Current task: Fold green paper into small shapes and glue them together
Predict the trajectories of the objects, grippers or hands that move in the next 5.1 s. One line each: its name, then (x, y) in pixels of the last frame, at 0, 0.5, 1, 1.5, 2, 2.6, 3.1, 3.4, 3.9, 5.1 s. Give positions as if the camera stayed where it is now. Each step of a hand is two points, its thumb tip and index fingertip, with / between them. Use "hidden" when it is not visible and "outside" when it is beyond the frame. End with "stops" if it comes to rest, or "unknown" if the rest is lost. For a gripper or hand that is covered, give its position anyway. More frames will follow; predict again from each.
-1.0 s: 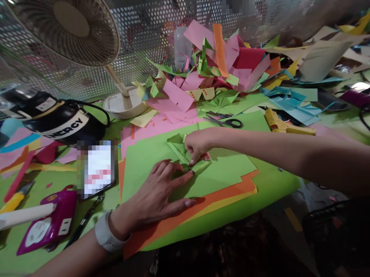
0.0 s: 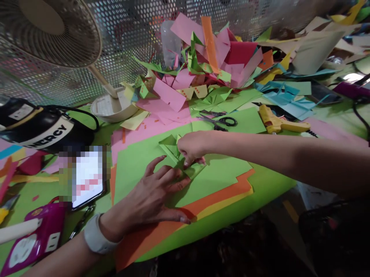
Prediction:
folded green paper shape: (176, 152) (176, 153) (176, 153) (176, 150) (176, 152) (177, 152) (177, 155) (178, 156) (183, 156) (188, 148)
left hand: (189, 223)/(191, 182) (187, 214)/(186, 183) (199, 209)/(194, 175) (201, 211)/(199, 172) (205, 229)/(198, 173) (202, 227)/(202, 178) (202, 222)/(197, 178) (204, 227)/(195, 178) (203, 226)/(196, 180) (181, 166)/(175, 159)
right hand: (186, 169)/(189, 162) (184, 171)/(195, 165) (184, 173)/(195, 165) (185, 171)/(195, 165) (187, 170)/(194, 164) (188, 171)/(194, 165) (189, 168)/(197, 161) (198, 179)/(209, 166) (209, 171)/(222, 162) (197, 147)/(197, 149)

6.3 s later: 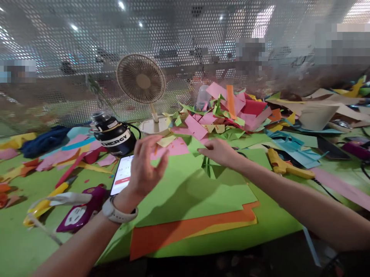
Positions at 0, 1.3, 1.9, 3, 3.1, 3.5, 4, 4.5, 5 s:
folded green paper shape: (203, 155) (190, 164) (185, 163) stops
left hand: (172, 156)/(171, 140) (168, 160)/(168, 160) (173, 163)/(172, 157) (213, 188)/(204, 201) (210, 186)/(206, 197) (217, 202)/(213, 200) (220, 203)/(209, 209) (219, 203)/(209, 208) (215, 198)/(207, 206)
right hand: (200, 152)/(208, 157) (202, 151)/(201, 149) (212, 163)/(209, 158) (224, 173)/(224, 179) (223, 172)/(227, 180) (208, 137)/(207, 141) (165, 148)/(168, 147) (159, 149)/(158, 148) (169, 141)/(169, 140)

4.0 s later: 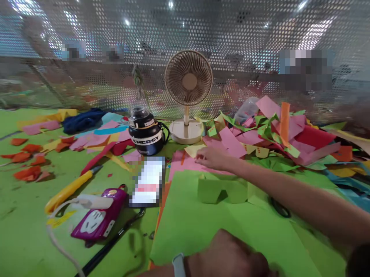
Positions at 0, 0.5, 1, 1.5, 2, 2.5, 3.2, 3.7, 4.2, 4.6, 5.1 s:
black-handled scissors: (279, 206) (279, 206) (279, 206) (279, 206) (279, 206) (279, 206) (279, 206) (276, 195) (294, 213) (284, 231) (273, 238)
thin orange paper strip: (183, 158) (183, 158) (183, 158) (183, 158) (192, 161) (217, 184) (294, 254) (296, 248) (278, 248) (266, 262) (243, 212)
left hand: outside outside/(251, 276) (266, 267)/(248, 270) (266, 268)/(248, 270) (267, 270)/(248, 272) (252, 230)/(255, 208) (256, 244)/(253, 249) (261, 237)/(252, 237) (252, 234)/(242, 232) (247, 229)/(235, 226) (230, 209)/(229, 210)
right hand: (196, 162)/(198, 162) (187, 161)/(185, 158) (202, 155)/(201, 154) (204, 163)/(199, 161) (204, 163)/(202, 162) (261, 209)/(258, 211) (288, 227)/(280, 226) (282, 207)/(285, 204) (301, 224)/(306, 225) (295, 254)/(280, 240) (270, 258)/(277, 252)

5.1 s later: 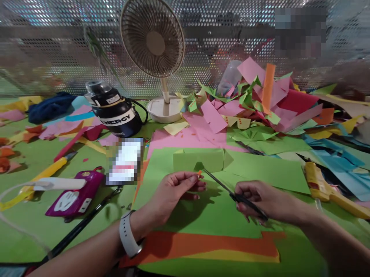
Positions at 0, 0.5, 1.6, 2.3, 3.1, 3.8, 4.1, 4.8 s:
black-handled scissors: (236, 196) (232, 202) stops
right hand: (231, 213)/(242, 208) (226, 220)/(240, 210) (224, 219)/(237, 212) (224, 218)/(237, 212) (224, 218)/(239, 211) (226, 222)/(240, 213) (226, 221)/(240, 213) (224, 219)/(238, 213)

